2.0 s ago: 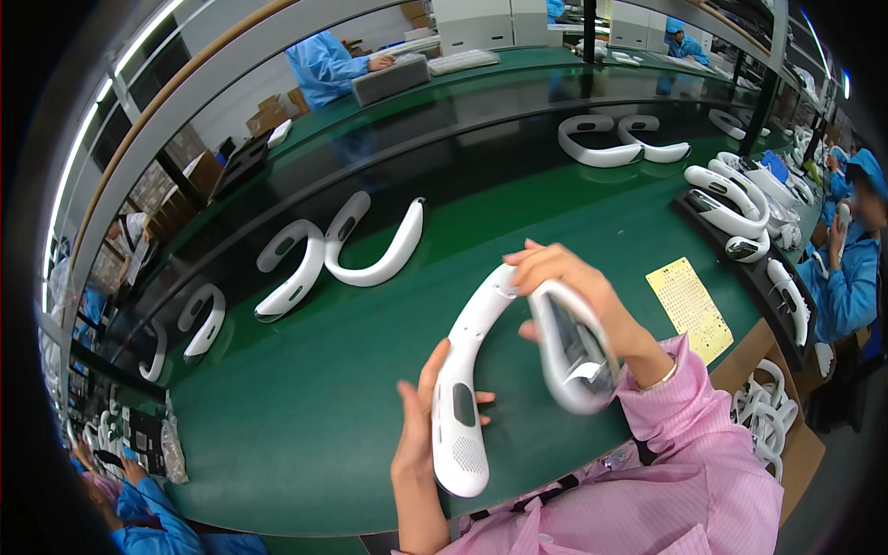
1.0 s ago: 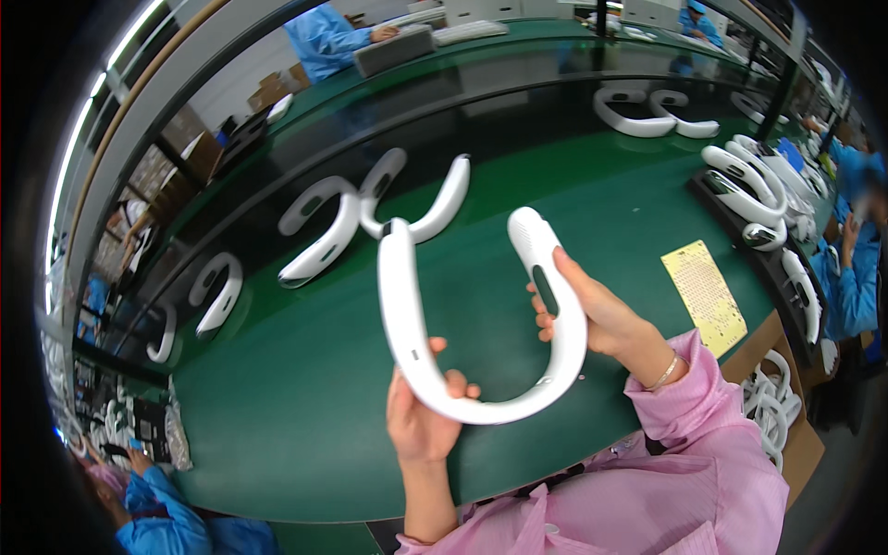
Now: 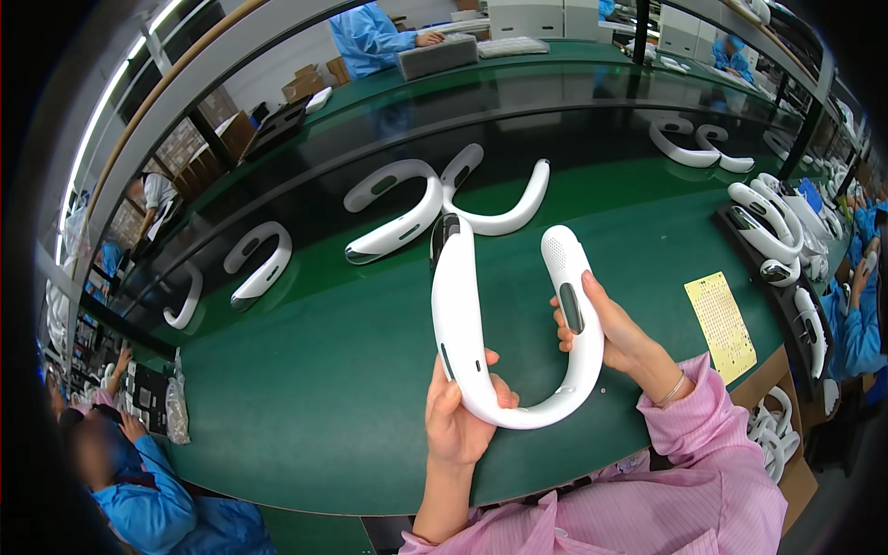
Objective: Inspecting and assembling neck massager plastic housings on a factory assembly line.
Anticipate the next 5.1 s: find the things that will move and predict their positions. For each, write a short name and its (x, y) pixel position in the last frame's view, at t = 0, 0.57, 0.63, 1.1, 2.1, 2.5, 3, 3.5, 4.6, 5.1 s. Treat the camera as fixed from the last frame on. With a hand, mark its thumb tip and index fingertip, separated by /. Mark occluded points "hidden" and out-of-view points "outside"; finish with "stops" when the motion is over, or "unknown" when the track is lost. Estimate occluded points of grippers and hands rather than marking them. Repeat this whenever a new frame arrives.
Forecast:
white U-shaped neck massager: (520, 416) (537, 407) (541, 377) (596, 155) (697, 133) stops
white U-shaped neck massager: (486, 225) (486, 225) (486, 225) (486, 225) (462, 258) (437, 249) (431, 263) (427, 267) (439, 302) (390, 445)
left hand: (450, 384)/(464, 339) (474, 376)/(480, 328) (467, 374)/(474, 326) (476, 377)/(497, 354) (370, 408)/(408, 365) (356, 371)/(391, 350) (374, 389)/(427, 355) (365, 414)/(418, 379) (345, 391)/(383, 350) (294, 367)/(351, 356)
right hand: (587, 272)/(556, 305) (576, 302)/(566, 292) (590, 277)/(581, 272) (602, 189)/(615, 171) (608, 272)/(534, 278) (554, 305)/(517, 319) (529, 314)/(481, 344) (526, 318)/(476, 345) (471, 348)/(465, 302) (469, 297)/(471, 307)

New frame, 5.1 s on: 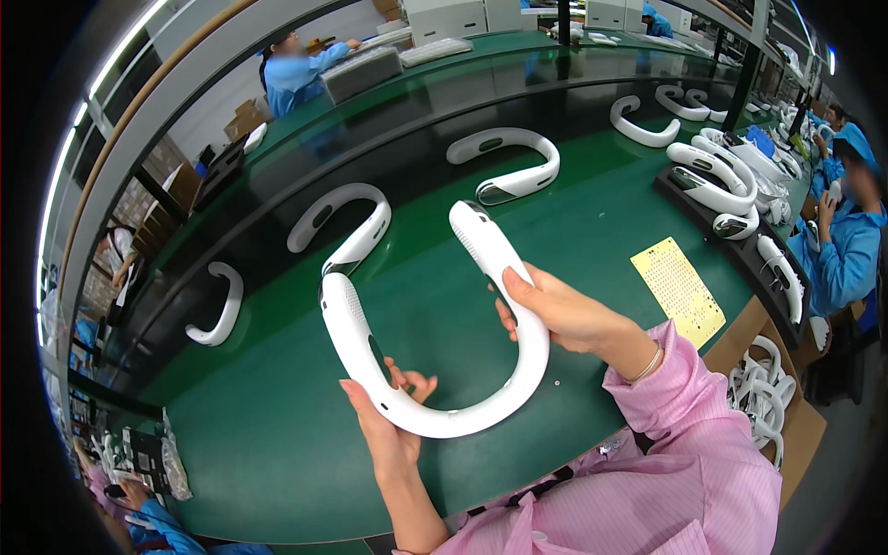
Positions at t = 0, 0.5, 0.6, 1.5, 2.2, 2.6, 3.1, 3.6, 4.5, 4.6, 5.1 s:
white U-shaped neck massager: (469, 419) (470, 280) (517, 185) (555, 128) stops
white U-shaped neck massager: (548, 150) (548, 150) (548, 150) (399, 290) (320, 339) (340, 303) (352, 288) (361, 299) (397, 331) (396, 335) (369, 463)
left hand: (342, 381)/(391, 362) (379, 372)/(393, 345) (400, 375)/(406, 347) (435, 376)/(380, 341) (337, 398)/(387, 352) (328, 407)/(369, 389) (328, 392)/(373, 363) (354, 407)/(404, 374) (328, 402)/(378, 378) (321, 406)/(373, 375) (282, 403)/(341, 388)
right hand: (504, 274)/(495, 290) (538, 215)/(536, 213) (573, 155)/(572, 160) (529, 170)/(495, 173) (464, 489)/(439, 428) (496, 314)/(489, 283) (489, 310)/(459, 331) (476, 318)/(448, 346) (456, 386)/(422, 338) (454, 380)/(421, 339) (464, 288)/(449, 323)

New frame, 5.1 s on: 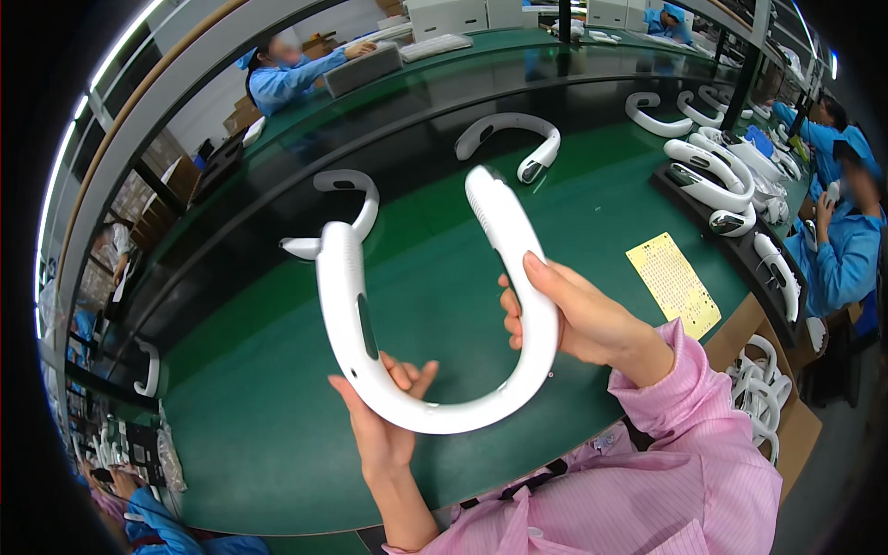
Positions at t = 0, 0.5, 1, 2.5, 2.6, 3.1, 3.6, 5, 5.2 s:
white U-shaped neck massager: (458, 416) (461, 401) (462, 404) (524, 121) stops
white U-shaped neck massager: (545, 129) (545, 129) (545, 129) (625, 116) (614, 116) (466, 175) (328, 241) (243, 351) (239, 353)
white U-shaped neck massager: (369, 203) (369, 203) (369, 203) (369, 203) (369, 203) (369, 203) (369, 203) (416, 195) (368, 232)
left hand: (329, 379)/(391, 361) (371, 365)/(403, 327) (382, 365)/(413, 327) (479, 347)/(484, 322) (472, 360)/(476, 335) (414, 331)/(449, 289) (379, 357)/(360, 332) (315, 434)/(335, 421) (312, 443)/(328, 429)
right hand: (526, 256)/(505, 291) (529, 266)/(508, 298) (527, 281)/(505, 301) (604, 147)/(612, 138) (609, 137)/(612, 136) (595, 213)/(585, 207) (565, 302)/(571, 290) (385, 227)/(372, 209) (380, 217)/(361, 250)

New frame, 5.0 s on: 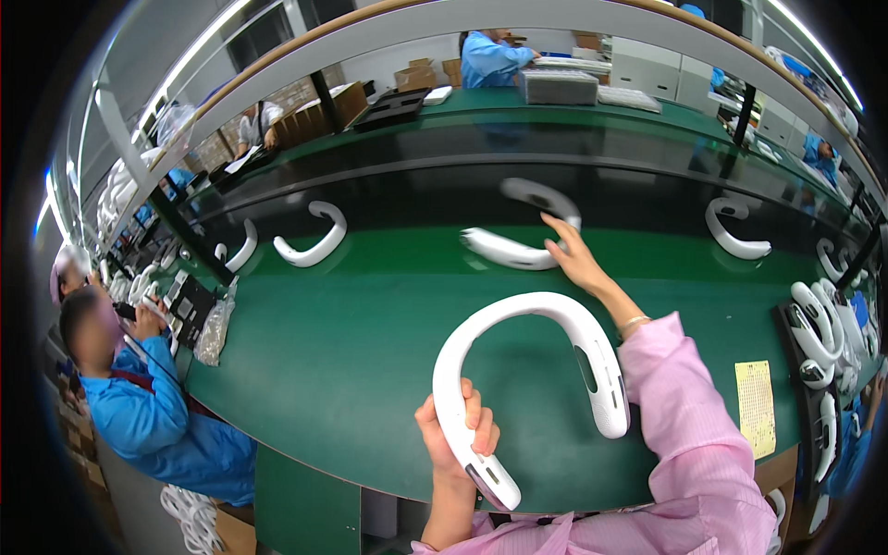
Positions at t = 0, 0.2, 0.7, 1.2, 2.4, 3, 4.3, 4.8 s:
white U-shaped neck massager: (513, 305) (502, 305) (594, 297) (618, 298) (613, 307) (652, 314) (623, 293) (647, 321)
white U-shaped neck massager: (569, 229) (714, 260) stops
left hand: (426, 394)/(458, 392) (418, 400)/(448, 396) (488, 374)/(525, 376) (520, 371)/(561, 372) (529, 390)/(570, 373) (567, 413)/(601, 392) (510, 379)/(558, 365) (603, 418)/(650, 401)
right hand: (553, 248)/(548, 227) (570, 241)/(538, 259) (665, 367)/(642, 357) (676, 365)/(651, 358) (696, 372)/(689, 356) (750, 412)/(765, 411) (687, 365)/(650, 368) (629, 382)/(612, 386)

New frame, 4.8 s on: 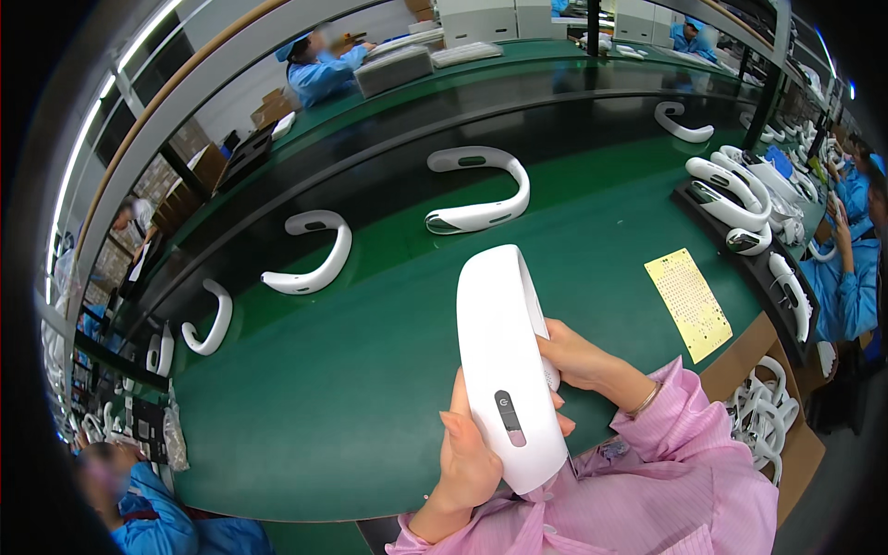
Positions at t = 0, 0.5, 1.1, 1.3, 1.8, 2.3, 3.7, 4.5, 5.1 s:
white U-shaped neck massager: (493, 271) (491, 270) (484, 272) (479, 275) (456, 273) (502, 279) (441, 289) (412, 303) (396, 308)
yellow sticker sheet: (688, 302) (688, 302) (688, 302) (688, 302) (688, 302) (675, 313) (655, 303) (641, 305) (634, 303)
left hand: (421, 406)/(515, 357) (475, 399)/(502, 366) (468, 402)/(492, 365) (460, 402)/(487, 365) (421, 415)/(459, 376) (455, 427)/(487, 382) (378, 433)/(427, 394) (346, 434)/(394, 402) (333, 435)/(379, 404)
right hand: (515, 333)/(506, 341) (517, 328)/(509, 331) (514, 330)/(506, 330) (511, 332)/(504, 332) (617, 304)/(622, 282) (685, 315)/(709, 305) (677, 297)/(681, 293) (664, 303)/(674, 296) (661, 295)/(665, 289)

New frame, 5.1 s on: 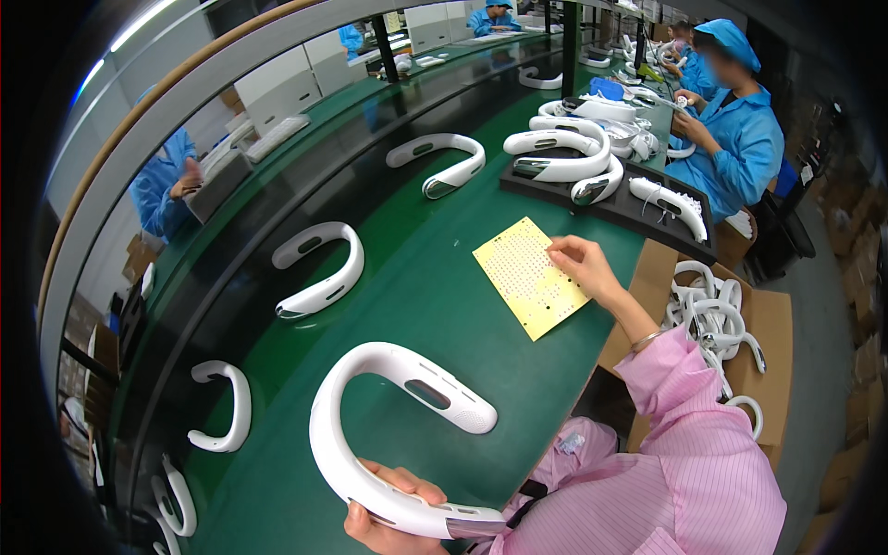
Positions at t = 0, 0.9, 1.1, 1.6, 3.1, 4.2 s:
white U-shaped neck massager: (341, 373) (287, 417) (287, 420) (223, 484) (227, 515) (234, 519)
white U-shaped neck massager: (473, 147) (401, 153) (353, 197) (357, 237) (409, 431) (409, 431)
white U-shaped neck massager: (355, 250) (355, 250) (355, 250) (323, 278) (335, 546) (335, 546)
yellow sticker sheet: (531, 277) (518, 342) (518, 342) (518, 342) (498, 317) (458, 321)
left hand: (349, 503)/(370, 459) outside/(340, 530) outside/(335, 533) outside unknown
right hand: (551, 260)/(553, 253) (395, 211)/(392, 190) (348, 281)/(336, 253) (330, 332)/(310, 292) (503, 303)/(536, 272) (498, 294)/(497, 285)

